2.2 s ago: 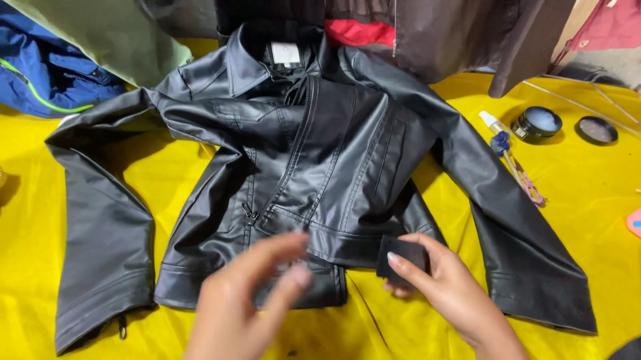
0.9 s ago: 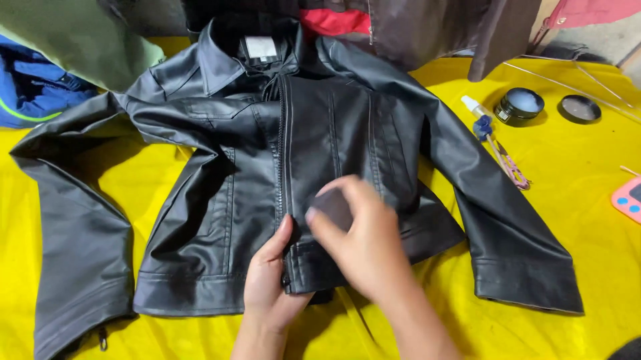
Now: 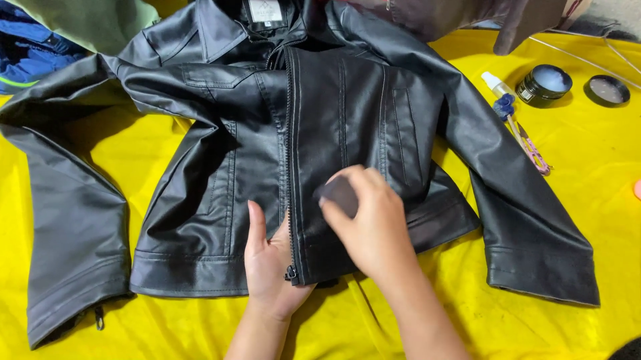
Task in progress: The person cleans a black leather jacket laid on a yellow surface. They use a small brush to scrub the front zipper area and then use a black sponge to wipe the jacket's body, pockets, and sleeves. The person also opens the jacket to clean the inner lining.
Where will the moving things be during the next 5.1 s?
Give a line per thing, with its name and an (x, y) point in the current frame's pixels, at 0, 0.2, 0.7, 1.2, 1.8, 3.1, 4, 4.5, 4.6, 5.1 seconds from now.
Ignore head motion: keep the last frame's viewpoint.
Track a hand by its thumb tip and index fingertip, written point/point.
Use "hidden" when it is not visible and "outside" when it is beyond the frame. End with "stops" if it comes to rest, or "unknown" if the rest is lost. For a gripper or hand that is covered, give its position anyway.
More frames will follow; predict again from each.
black leather jacket: (290, 145) (291, 146) (289, 147) (289, 146) (291, 145) (309, 151) (302, 154) (283, 187) (280, 187) (292, 184)
black sponge: (338, 196) (317, 218) (340, 193) (329, 316) (332, 335) hidden (614, 98) stops
small brush with wooden handle and blue head: (512, 122) (512, 122) (512, 122) (512, 122) (512, 122) (512, 122) (512, 122) (512, 122) (512, 122) (548, 123)
left hand: (252, 203)/(318, 185) (251, 203)/(319, 186) (252, 202)/(318, 183) (243, 208)/(301, 177) (240, 177)/(302, 152) (352, 216)/(351, 184) (191, 211)/(135, 179) unknown
right hand: (315, 215)/(320, 198) (318, 217)/(320, 194) (324, 202)/(336, 188) (322, 333)/(300, 283) outside/(306, 270) unknown

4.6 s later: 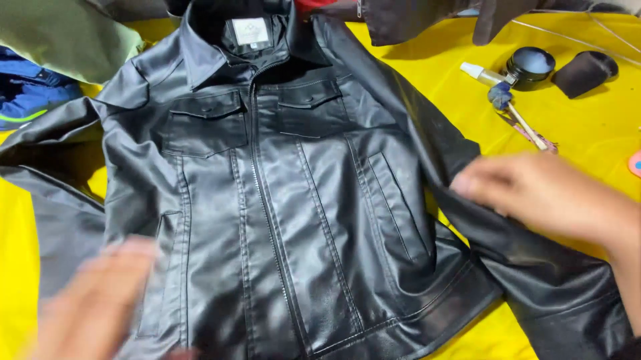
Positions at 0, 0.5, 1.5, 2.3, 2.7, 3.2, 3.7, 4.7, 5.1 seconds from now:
black leather jacket: (268, 195) (275, 192) (274, 200) (283, 213) (271, 219) (294, 203) (276, 154) (285, 144) (288, 139)
small brush with wooden handle and blue head: (517, 117) (528, 101) (556, 102) stops
left hand: (176, 350)/(124, 242) (345, 343)/(332, 261) outside/(317, 319) (83, 154)/(91, 186) (145, 150)/(153, 167) unknown
right hand: (457, 202)/(454, 199) (547, 139)/(530, 116) (502, 201)/(479, 158) (444, 139)/(444, 136) (409, 163)/(396, 173) (389, 86)/(401, 35) unknown

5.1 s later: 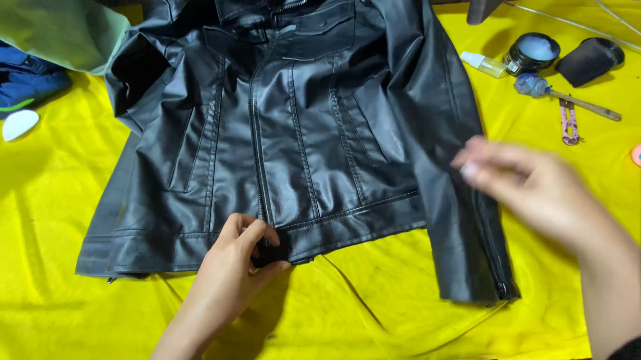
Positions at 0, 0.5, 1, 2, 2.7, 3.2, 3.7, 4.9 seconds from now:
small brush with wooden handle and blue head: (561, 96) (551, 93) (558, 42) (310, 166) (309, 158) (311, 162) (311, 162) (319, 140)
left hand: (284, 270)/(274, 240) (273, 199)/(258, 196) (278, 151)/(269, 151) (254, 135)/(287, 144) (276, 149)/(277, 145) (283, 149)/(288, 149) (284, 150)/(286, 138) (271, 153)/(279, 154)
right hand: (461, 186)/(448, 164) (566, 99)/(577, 78) (555, 58)/(561, 59) (328, 172)/(329, 169) (324, 166)/(326, 162) (325, 171)/(324, 172) (324, 169)/(323, 171) (350, 154)/(338, 144)

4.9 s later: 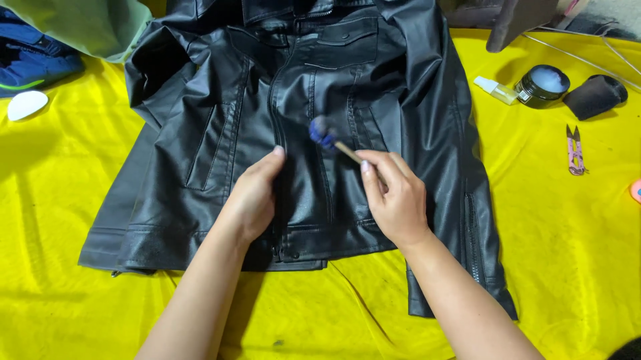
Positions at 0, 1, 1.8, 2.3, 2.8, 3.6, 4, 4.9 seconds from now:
black sponge: (594, 97) (594, 97) (594, 97) (594, 97) (594, 97) (594, 97) (594, 97) (406, 133)
small brush with wooden handle and blue head: (343, 148) (314, 181) (313, 184) (317, 184) (323, 169) (504, 143) stops
left hand: (286, 155)/(292, 156) (233, 133)/(292, 141) (232, 132)/(292, 141) (232, 129)/(295, 138) (234, 127)/(297, 136) (296, 171)/(298, 156) stops
right hand: (368, 163)/(358, 153) (338, 185)/(331, 180) (334, 190)/(329, 184) (337, 185)/(333, 180) (340, 179)/(335, 176) (513, 133)/(517, 134) (532, 131)/(550, 113) (549, 80)/(579, 79)

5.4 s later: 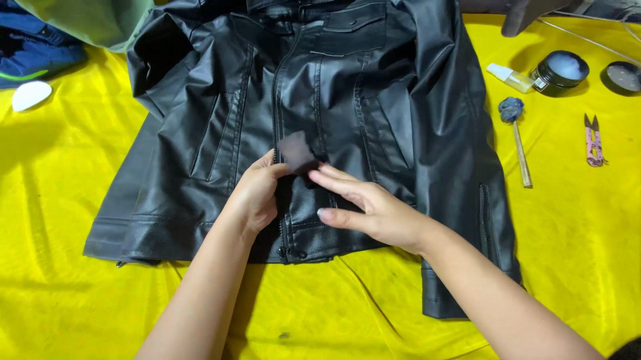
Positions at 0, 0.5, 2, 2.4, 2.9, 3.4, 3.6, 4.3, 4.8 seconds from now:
black sponge: (297, 152) (302, 168) (334, 142) (332, 153) (333, 156) (295, 149) (308, 130) (294, 124) (269, 147)
left hand: (302, 163)/(304, 143) (317, 149)/(310, 154) (319, 171)/(316, 163) (306, 180)/(311, 165) (303, 181)/(311, 163) (293, 145)/(303, 145) (287, 139)/(307, 146) (264, 133)/(297, 138) (249, 130)/(300, 138)
right hand: (320, 224)/(309, 176) (326, 216)/(315, 182) (330, 160)/(341, 112) (331, 165)/(332, 133) (338, 180)/(326, 145) (295, 176)/(284, 124) (310, 134)/(303, 103) (297, 136)/(298, 118) (280, 150)/(283, 134)

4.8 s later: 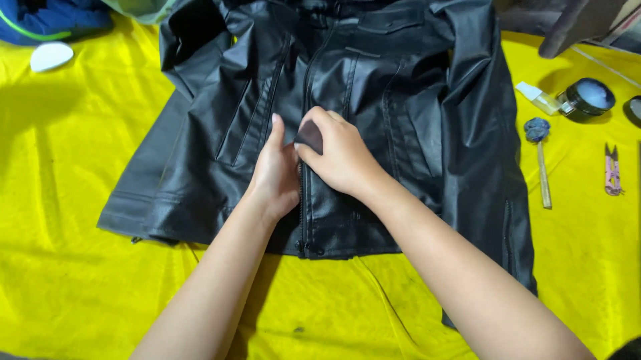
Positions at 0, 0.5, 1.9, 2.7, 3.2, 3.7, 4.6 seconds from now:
black sponge: (309, 137) (332, 117) (327, 138) (338, 120) (322, 137) (308, 166) (350, 189)
left hand: (277, 118)/(324, 133) (275, 117)/(324, 130) (298, 113)/(316, 128) (282, 113)/(317, 131) (279, 108)/(328, 124) (274, 114)/(325, 130) (281, 105)/(329, 121)
right hand: (303, 143)/(308, 127) (320, 124)/(330, 109) (317, 143)/(318, 131) (332, 133)/(335, 120) (319, 143)/(319, 129) (311, 175)/(306, 163) (354, 201)/(342, 189)

